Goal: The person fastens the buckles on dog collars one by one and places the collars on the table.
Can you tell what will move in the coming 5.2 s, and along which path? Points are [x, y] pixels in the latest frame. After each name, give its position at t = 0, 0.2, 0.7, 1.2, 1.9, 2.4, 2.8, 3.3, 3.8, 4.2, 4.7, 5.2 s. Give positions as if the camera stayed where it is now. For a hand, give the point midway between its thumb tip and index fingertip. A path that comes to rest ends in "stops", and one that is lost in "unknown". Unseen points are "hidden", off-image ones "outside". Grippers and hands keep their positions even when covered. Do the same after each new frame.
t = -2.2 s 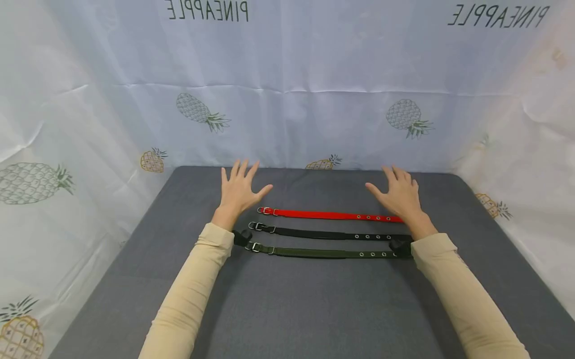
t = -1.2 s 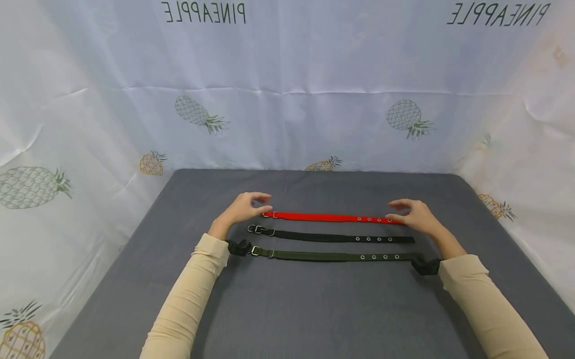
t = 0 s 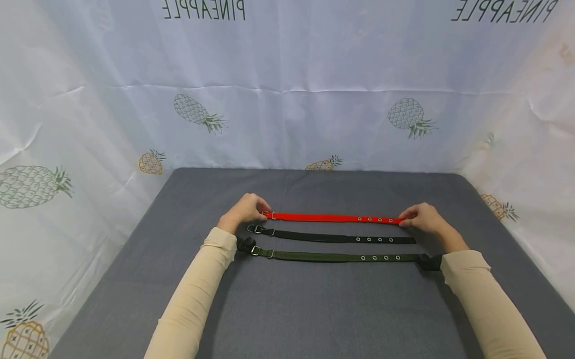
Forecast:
red dog collar: [333, 217] [333, 217] [332, 211] [331, 204] [329, 207] [329, 213] [327, 222] [327, 230] [323, 234] [320, 235] [320, 229] [320, 228]
left hand: [267, 216] [265, 214] [261, 207] [255, 202] [259, 195] [264, 190] [272, 189] [284, 188] [295, 194] [304, 205] [308, 214] [309, 217]
right hand: [403, 224] [404, 223] [405, 217] [409, 210] [404, 198] [391, 190] [382, 188] [370, 187] [353, 189] [336, 197] [327, 211] [325, 214]

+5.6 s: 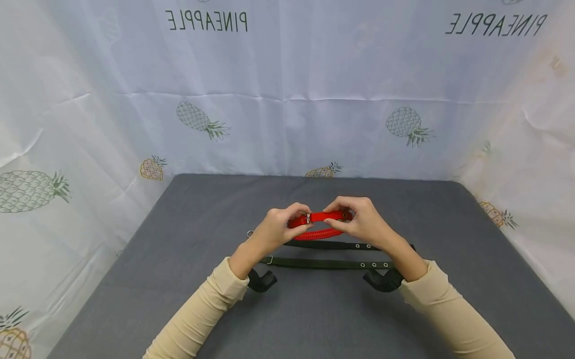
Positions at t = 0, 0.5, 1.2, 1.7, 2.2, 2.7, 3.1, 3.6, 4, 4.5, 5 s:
red dog collar: [320, 234] [320, 237] [320, 247] [318, 244] [317, 248] [316, 248] [314, 249] [314, 250] [314, 250] [314, 247] [315, 244]
left hand: [310, 222] [314, 225] [315, 224] [312, 216] [311, 216] [311, 218] [309, 217] [311, 217] [310, 217] [304, 212] [301, 210]
right hand: [326, 221] [323, 224] [319, 220] [321, 215] [313, 218] stops

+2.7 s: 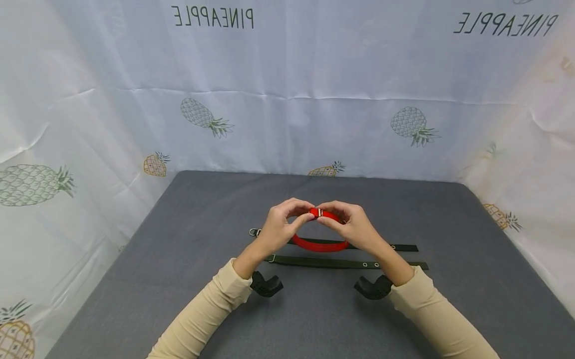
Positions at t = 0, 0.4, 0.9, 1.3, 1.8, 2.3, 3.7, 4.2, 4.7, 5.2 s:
left hand: [315, 217] [314, 216] [315, 217] [315, 216] [309, 212] [305, 209] [296, 202] [301, 207] [313, 213] [317, 216]

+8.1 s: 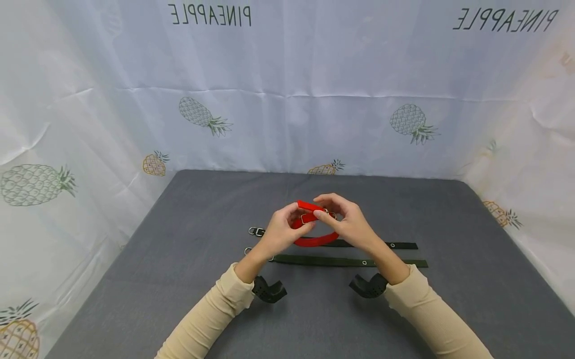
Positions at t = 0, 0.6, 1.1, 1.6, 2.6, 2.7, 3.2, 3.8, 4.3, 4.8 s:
red dog collar: [316, 241] [314, 242] [314, 241] [312, 238] [307, 234] [307, 234] [310, 236] [309, 241] [312, 242] [305, 241]
right hand: [315, 210] [310, 204] [320, 206] [318, 210] [320, 217] [320, 216] [317, 215] [321, 226] stops

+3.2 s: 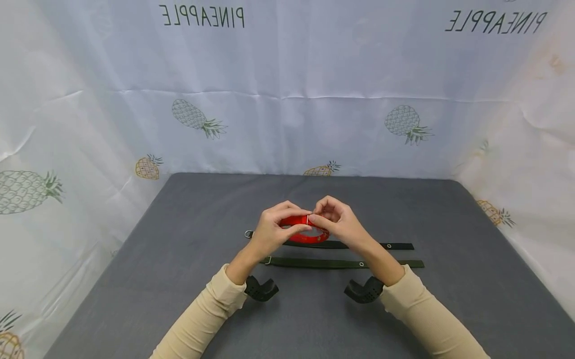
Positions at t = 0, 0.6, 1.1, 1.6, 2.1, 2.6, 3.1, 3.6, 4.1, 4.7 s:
red dog collar: [305, 238] [305, 243] [308, 245] [301, 244] [308, 230] [338, 202] [364, 197] [371, 198] stops
left hand: [311, 225] [309, 224] [312, 229] [304, 222] [297, 218] [273, 210] [266, 216] [266, 219] [263, 223] [258, 234]
right hand: [312, 218] [317, 229] [317, 234] [318, 230] [325, 221] [354, 211] [375, 217] [376, 224] [374, 228] [395, 238]

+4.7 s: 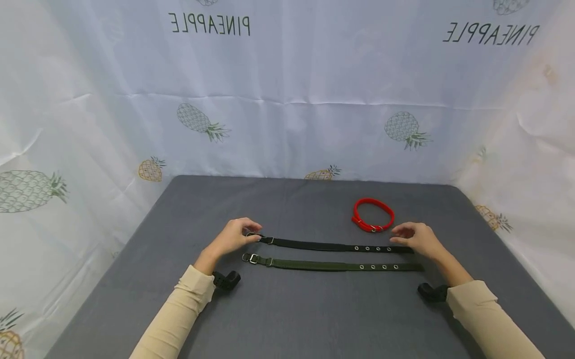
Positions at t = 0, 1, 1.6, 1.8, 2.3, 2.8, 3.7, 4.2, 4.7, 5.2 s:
black dog collar: [328, 246] [327, 241] [326, 228] [326, 224] [327, 218] [326, 212] [331, 218] [331, 226] [330, 232] [328, 235]
left hand: [260, 236] [262, 238] [259, 226] [258, 223] [256, 219] [254, 215] [261, 202] [262, 194] [267, 187] [277, 188]
right hand: [394, 241] [396, 248] [398, 236] [400, 234] [405, 227] [407, 225] [404, 202] [398, 198] [382, 187] [365, 186]

